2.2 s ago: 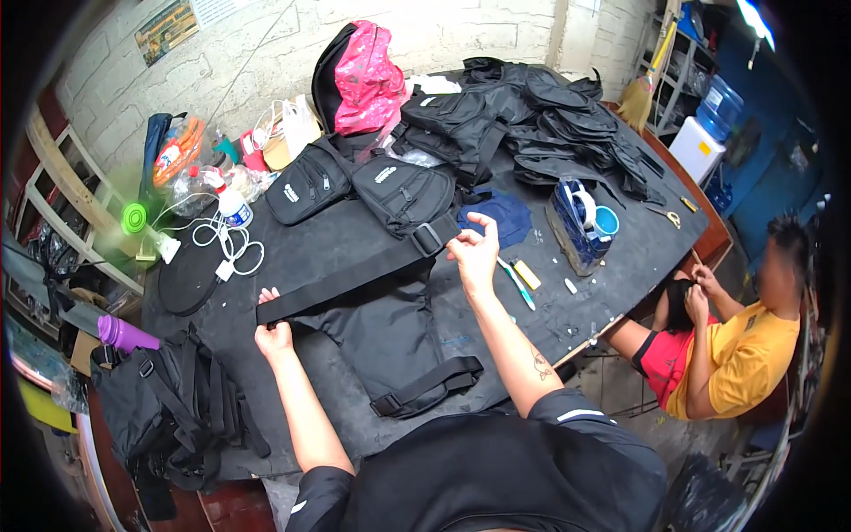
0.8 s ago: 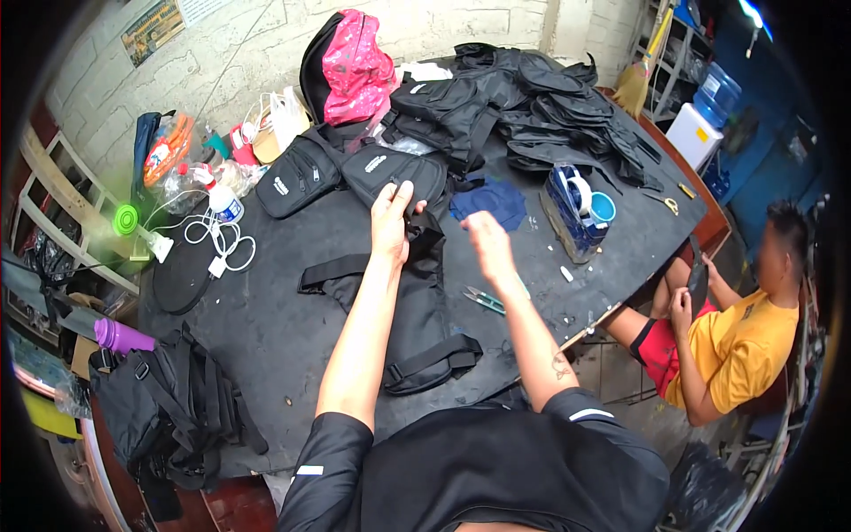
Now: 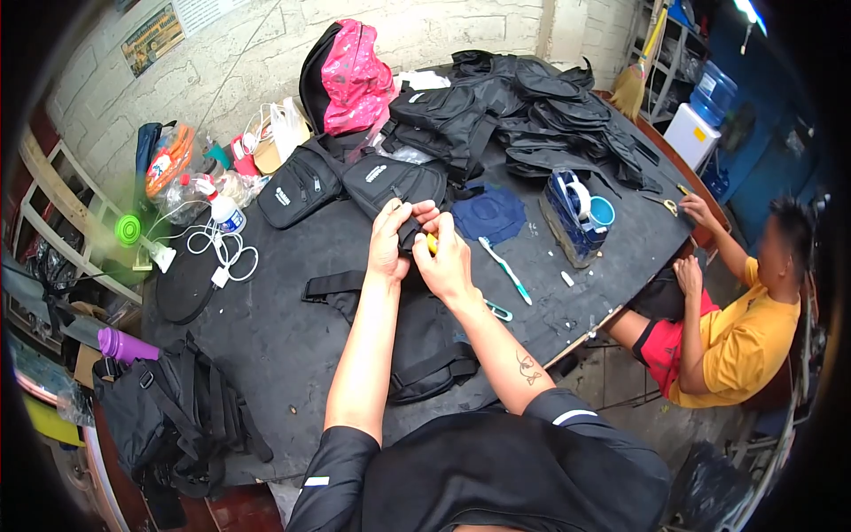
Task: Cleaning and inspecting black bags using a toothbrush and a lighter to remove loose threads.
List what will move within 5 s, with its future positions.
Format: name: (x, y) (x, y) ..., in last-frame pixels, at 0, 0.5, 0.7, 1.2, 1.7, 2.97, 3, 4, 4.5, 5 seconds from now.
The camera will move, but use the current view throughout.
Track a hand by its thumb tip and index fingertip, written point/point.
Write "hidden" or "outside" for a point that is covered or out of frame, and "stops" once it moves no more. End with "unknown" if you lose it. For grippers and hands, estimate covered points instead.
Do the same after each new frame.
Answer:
black leg bag with buckle straps: (420, 326) (418, 326) (420, 325) (418, 330) (415, 331) (384, 280) (382, 281) (381, 285) (375, 286) (354, 307)
yellow lighter: (432, 243) (462, 225) (456, 239) (432, 234) (431, 229) hidden hidden (466, 298) (461, 306) (438, 322)
left hand: (405, 206)/(403, 213) (427, 212)/(411, 212) (431, 213)/(427, 200) (402, 202)/(398, 215) (397, 190)/(398, 205) (407, 333)/(396, 339) (408, 331)/(394, 339) (363, 382)/(365, 360) (353, 326)/(331, 318) (329, 319)/(292, 301)
right hand: (419, 237)/(432, 228) (444, 210)/(451, 223) (445, 204)/(442, 215) (418, 227)/(429, 219) (418, 222)/(431, 215) (478, 238)/(480, 237) (477, 240)/(476, 241) (451, 302)/(463, 283) (442, 306)/(454, 304) (424, 334)/(425, 318)

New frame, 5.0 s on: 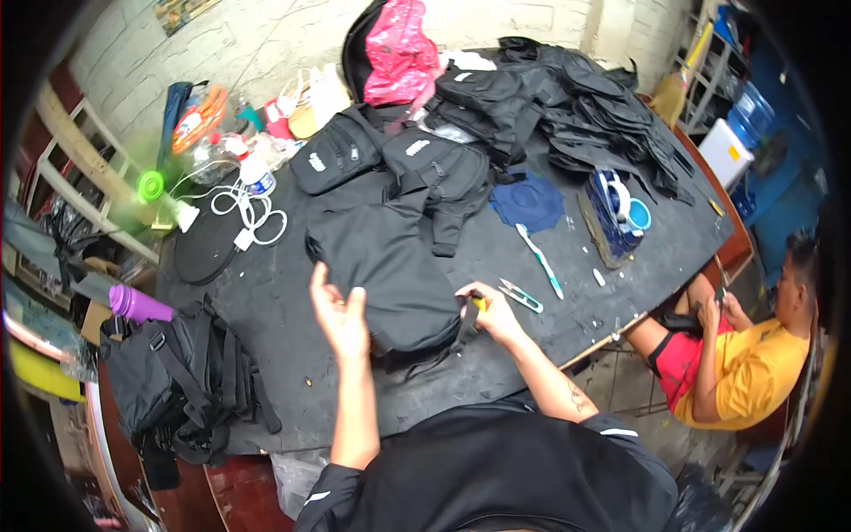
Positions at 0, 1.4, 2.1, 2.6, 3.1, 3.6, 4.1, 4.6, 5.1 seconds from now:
black leg bag with buckle straps: (388, 279) (178, 344) (170, 358) stops
black Yamaha leg bag with zippers: (439, 166) (444, 167) (417, 252) (418, 212) (419, 227) (416, 246) (412, 243) (394, 237) (419, 282)
yellow lighter: (479, 305) (544, 274) stops
left hand: (362, 289)/(324, 266) (183, 331)/(167, 323) (371, 236)/(370, 244) (379, 233)/(368, 202) (382, 244)/(388, 210) (394, 250)/(399, 233) (388, 262)/(398, 237) (375, 257)/(374, 227) (357, 230)/(373, 246)
right hand: (457, 315)/(460, 299) (483, 196)/(499, 198) (461, 318)/(469, 301) (429, 241)/(439, 237) (426, 245)/(437, 247) (419, 276)/(426, 273) (471, 205)/(480, 201) (449, 274)/(455, 273) (462, 258)/(444, 243)

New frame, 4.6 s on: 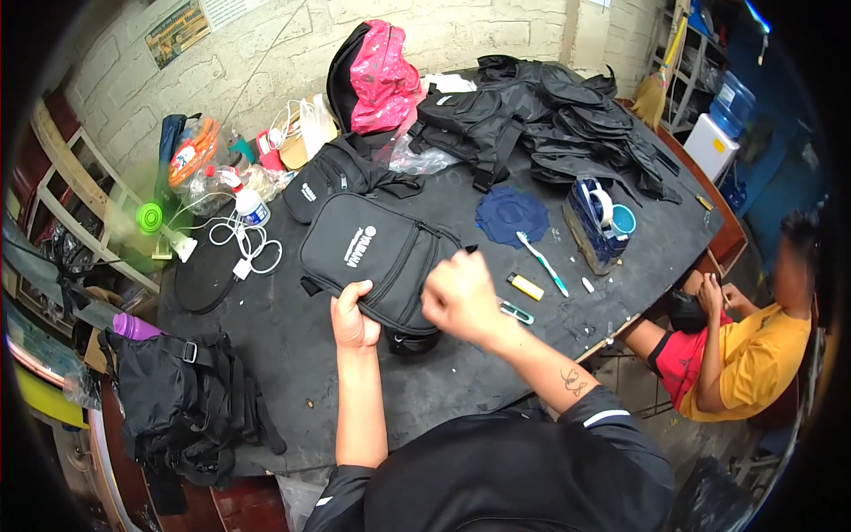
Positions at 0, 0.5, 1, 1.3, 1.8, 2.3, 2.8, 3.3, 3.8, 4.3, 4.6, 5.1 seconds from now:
black Yamaha leg bag with zippers: (379, 262) (408, 302) (408, 289) (416, 287) (406, 207) (404, 227) (389, 250) (394, 295) (402, 289) (397, 288) (399, 288) (410, 291)
green thread snips: (515, 313) (515, 313) (515, 313) (515, 313) (515, 313) (515, 313) (515, 313) (515, 313) (515, 313) (504, 300) (475, 286) (473, 276)
left hand: (363, 282)/(362, 253) (348, 257)/(363, 272) (474, 336)/(470, 311) (488, 331)/(476, 300) (395, 279)/(389, 241) (347, 266)/(354, 251) (377, 258)/(375, 283) (381, 286)/(379, 313) (396, 298)/(394, 329) (393, 289)/(409, 305) (403, 289)/(423, 302) (428, 293)/(439, 317)
right hand: (433, 293)/(439, 291) (446, 277)/(428, 264) (403, 221)/(432, 225) (418, 220)/(447, 227) (482, 233)/(442, 228) (478, 224)/(450, 222) (454, 284)/(454, 273) (432, 277)/(424, 261) (449, 254)/(455, 244) (502, 309)/(509, 299) (456, 287)/(458, 278) (462, 275)/(470, 272)

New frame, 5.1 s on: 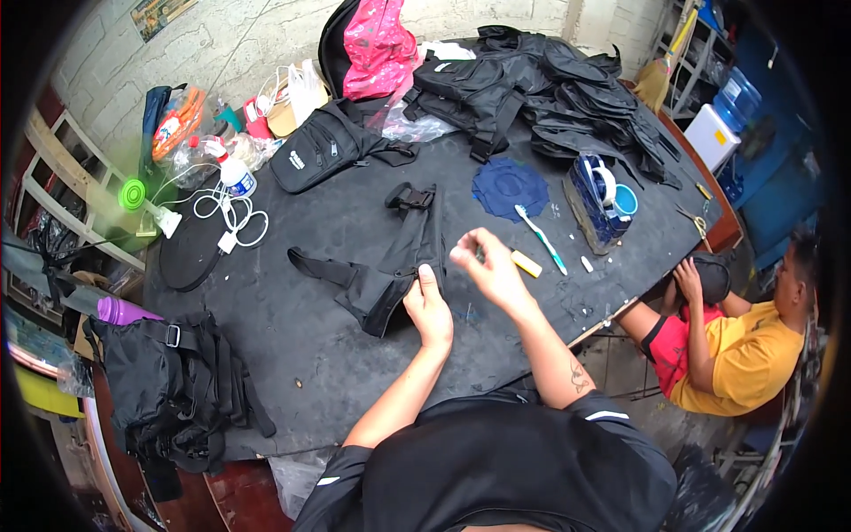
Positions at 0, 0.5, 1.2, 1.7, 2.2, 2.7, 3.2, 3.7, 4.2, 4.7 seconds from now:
black Yamaha leg bag with zippers: (403, 266) (407, 270) (404, 263) (403, 251) (403, 252) (394, 252) (402, 268) (406, 258) (402, 256) (392, 252)
green thread snips: (476, 254) (474, 280) (449, 239) (436, 279) (436, 260) (441, 251) (453, 247) (461, 249) (458, 253) (450, 264)
left hand: (422, 268)/(433, 293) (429, 269)/(441, 294) (385, 268)/(381, 253) (396, 257)/(394, 258) (387, 259)/(390, 256) (410, 255)/(407, 251) (386, 276)/(406, 276) (430, 277)/(426, 265) (435, 277)/(433, 256) (433, 275)/(434, 260)
right hand: (459, 250)/(466, 247) (451, 281)/(460, 283) (428, 244)/(427, 227) (433, 277)/(436, 264) (433, 263)/(437, 245) (430, 265)/(438, 230) (437, 250)/(440, 228) (458, 243)/(463, 237) (450, 247)/(461, 248) (448, 256)/(455, 253)

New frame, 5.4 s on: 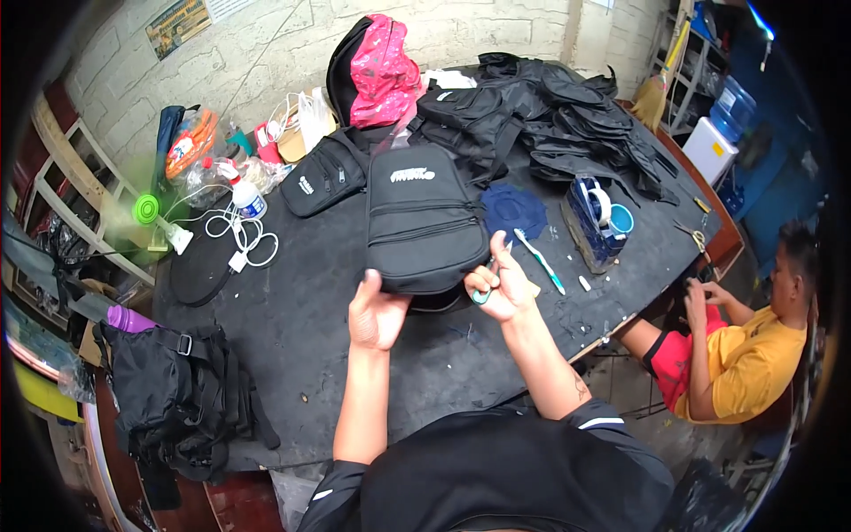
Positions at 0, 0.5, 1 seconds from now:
black Yamaha leg bag with zippers: (423, 222) (373, 239) (385, 269)
green thread snips: (483, 287) (473, 268) (449, 240)
left hand: (361, 263)/(391, 243) (391, 267)/(366, 234) (406, 271)/(385, 234)
right hand: (501, 231)/(496, 244) (447, 268)/(457, 279) (428, 250)/(433, 258)

